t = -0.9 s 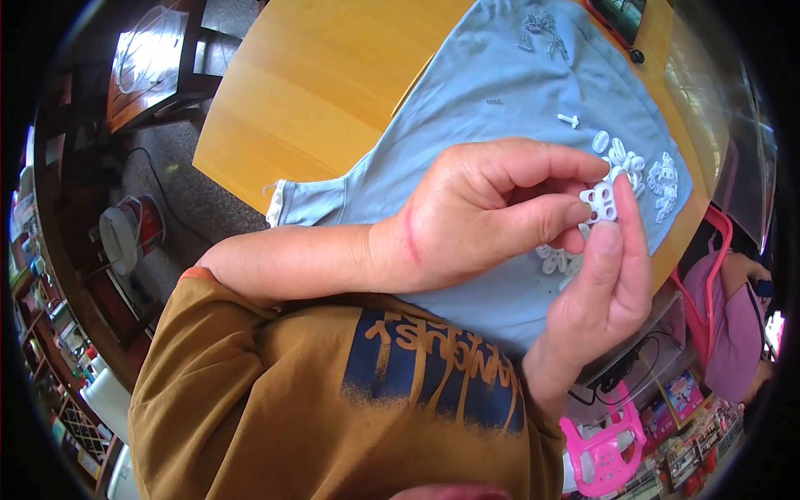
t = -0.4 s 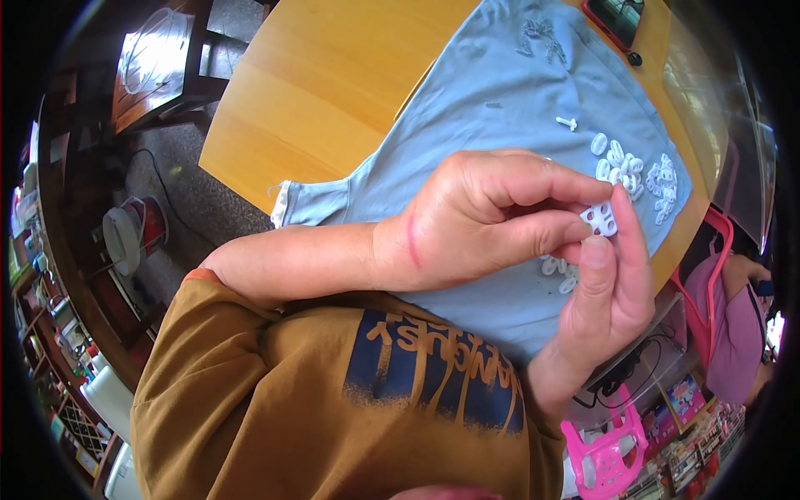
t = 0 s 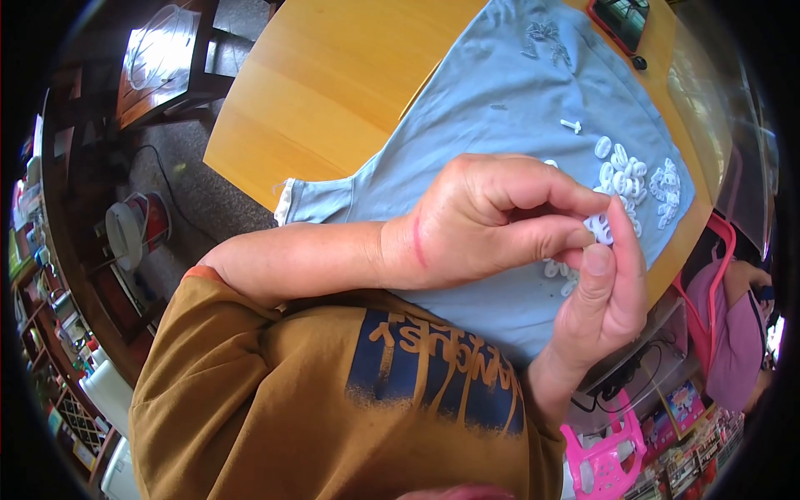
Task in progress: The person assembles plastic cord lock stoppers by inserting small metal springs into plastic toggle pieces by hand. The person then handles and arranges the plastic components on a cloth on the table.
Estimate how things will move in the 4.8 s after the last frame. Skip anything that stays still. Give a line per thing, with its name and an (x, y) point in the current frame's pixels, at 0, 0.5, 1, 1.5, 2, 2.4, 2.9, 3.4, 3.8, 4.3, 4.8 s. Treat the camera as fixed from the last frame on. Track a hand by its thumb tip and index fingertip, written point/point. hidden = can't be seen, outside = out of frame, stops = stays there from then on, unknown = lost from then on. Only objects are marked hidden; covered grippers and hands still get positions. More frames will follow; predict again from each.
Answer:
white plastic cord lock: (599, 229) (598, 225) (605, 239) (590, 236) (593, 232) (547, 72) hidden hidden hidden hidden hidden
pile of white oval cord lock shells: (621, 181) (621, 181) (621, 181) (621, 181) (621, 181) (621, 181) (621, 181) (614, 227) (603, 228) (601, 233) (576, 244)
left hand: (568, 240)/(597, 207) (571, 243)/(596, 209) (573, 254)/(599, 218) (563, 255)/(583, 231) (567, 226)/(591, 199) (520, 58)/(537, 52) unknown
right hand: (592, 245)/(600, 203) (597, 248)/(607, 202) (599, 255)/(618, 210) (593, 257)/(602, 213) (588, 254)/(619, 204) (687, 265)/(693, 237) (697, 267)/(696, 245) (689, 254)/(687, 236) (688, 254)/(687, 235) (692, 259)/(690, 239) (695, 279)/(698, 259)

